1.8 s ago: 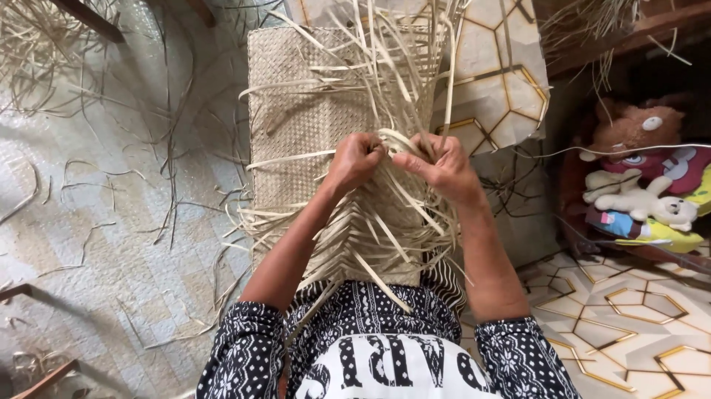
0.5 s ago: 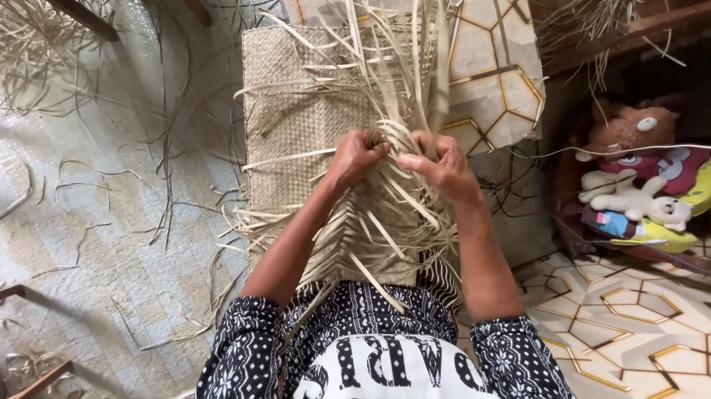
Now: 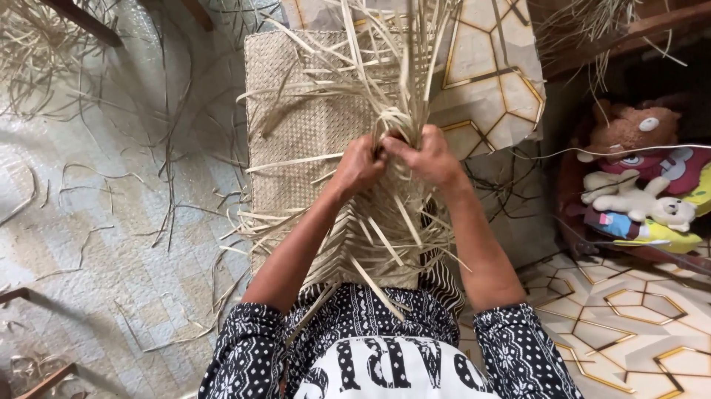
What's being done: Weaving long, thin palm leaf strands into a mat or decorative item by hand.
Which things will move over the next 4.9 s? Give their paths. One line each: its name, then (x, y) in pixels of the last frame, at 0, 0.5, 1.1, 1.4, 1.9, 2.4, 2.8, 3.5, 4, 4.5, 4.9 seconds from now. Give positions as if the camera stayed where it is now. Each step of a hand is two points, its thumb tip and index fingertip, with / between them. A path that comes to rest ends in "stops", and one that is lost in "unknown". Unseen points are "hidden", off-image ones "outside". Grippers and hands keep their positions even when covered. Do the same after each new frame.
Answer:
left hand: (391, 156)/(386, 162) (388, 152)/(385, 163) (396, 153)/(392, 158) (397, 155)/(395, 158) (393, 151)/(388, 158) (389, 151)/(387, 156) (393, 148)/(390, 151) (397, 142)/(394, 151) (398, 150)/(397, 150) (410, 151)/(407, 152) (407, 154)/(411, 148)
right hand: (376, 145)/(381, 148) (382, 157)/(391, 154) (405, 164)/(408, 176) (401, 165)/(406, 165) (378, 132)/(385, 136) (385, 160)/(400, 143) (406, 152)/(411, 156) (389, 133)/(395, 129) (387, 130)/(393, 126) (449, 158)/(480, 132) (413, 192)/(420, 159)

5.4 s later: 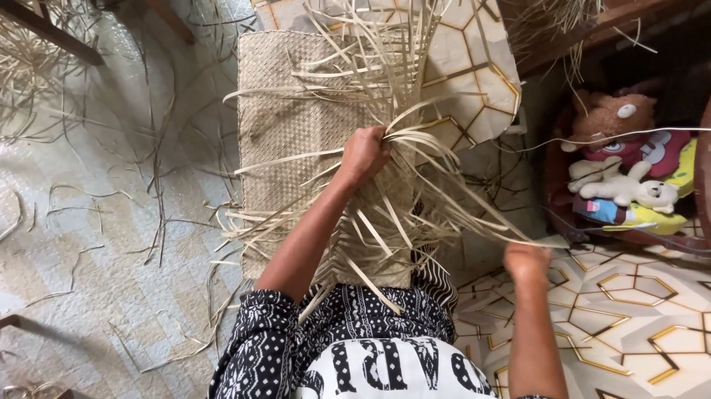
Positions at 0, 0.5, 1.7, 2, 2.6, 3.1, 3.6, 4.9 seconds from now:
woven palm leaf mat with loose strands: (330, 158) (330, 159) (329, 161) (328, 163) (328, 164) (327, 165) (315, 168) (325, 165)
left hand: (388, 147)/(387, 148) (388, 150)/(387, 146) (402, 165)/(409, 156) (409, 194)/(417, 170) (417, 207)/(417, 204) (382, 140)/(388, 145) (339, 158)/(340, 164) (349, 163)/(345, 171)
right hand: (502, 247)/(502, 245) (399, 194)/(414, 160) (403, 208)/(407, 193) (415, 157)/(399, 146) (385, 142)/(387, 148) (380, 137)/(380, 140) (363, 167)/(363, 157) (380, 136)/(388, 129)

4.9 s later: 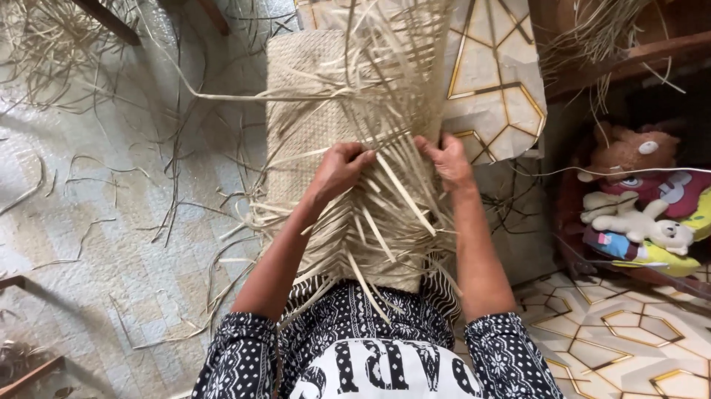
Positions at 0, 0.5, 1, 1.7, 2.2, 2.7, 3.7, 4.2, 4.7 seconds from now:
left hand: (376, 159)/(371, 167) (373, 162)/(381, 159) (372, 167)/(380, 167) (374, 165)/(382, 166) (382, 167)/(384, 165) (379, 167)/(382, 164) (389, 161)/(391, 160) (387, 164)/(387, 164) (384, 164)/(389, 167)
right hand: (409, 137)/(417, 132) (388, 140)/(386, 140) (374, 141)/(378, 140) (382, 173)/(386, 171) (392, 177)/(399, 194) (381, 149)/(387, 141) (391, 158)/(395, 158) (393, 147)/(400, 146) (387, 153)/(400, 158)

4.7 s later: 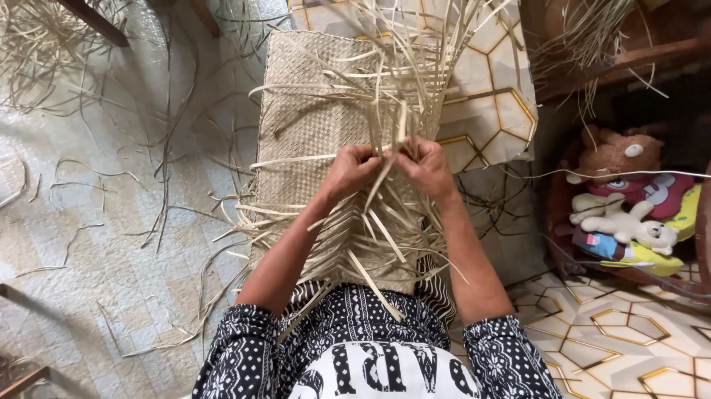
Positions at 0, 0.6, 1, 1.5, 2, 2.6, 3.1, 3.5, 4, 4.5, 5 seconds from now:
left hand: (380, 169)/(384, 172) (391, 163)/(388, 168) (389, 164)/(390, 167) (387, 161)/(384, 167) (392, 159)/(386, 167) (396, 156)/(392, 163) (396, 166)/(395, 168) (391, 164)/(393, 167) (396, 157)/(394, 160) (400, 161)/(402, 163) (394, 162)/(399, 163)
right hand: (382, 158)/(396, 163) (394, 173)/(403, 169) (397, 172)/(399, 175) (391, 144)/(396, 137) (383, 169)/(391, 162) (399, 168)/(400, 169) (395, 145)/(397, 140) (389, 160)/(400, 158) (402, 150)/(411, 164) (398, 149)/(403, 149) (393, 147)/(406, 139)

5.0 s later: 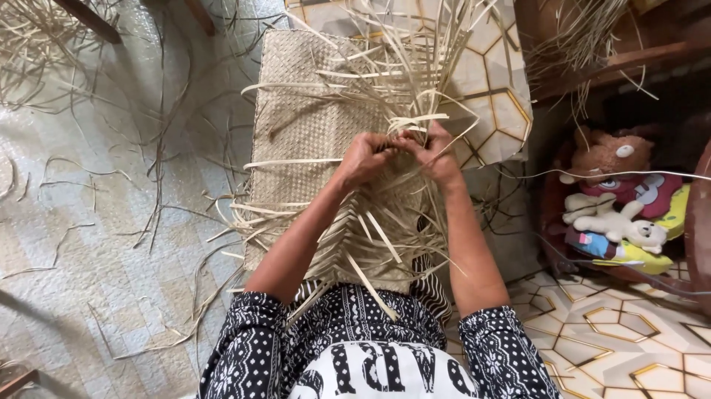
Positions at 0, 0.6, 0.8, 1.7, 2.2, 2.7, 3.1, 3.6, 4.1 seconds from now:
left hand: (392, 162)/(397, 162) (398, 152)/(397, 156) (400, 152)/(399, 156) (398, 151)/(395, 157) (404, 145)/(398, 146) (404, 151)/(403, 153) (402, 149)/(402, 153) (402, 147)/(398, 148) (399, 145)/(405, 148)
right hand: (392, 147)/(404, 138) (405, 157)/(412, 173) (402, 156)/(403, 156) (398, 157)/(407, 159) (404, 158)/(412, 161) (396, 135)/(407, 129) (409, 128)/(413, 122) (415, 152)/(432, 140) (525, 201)/(530, 177)

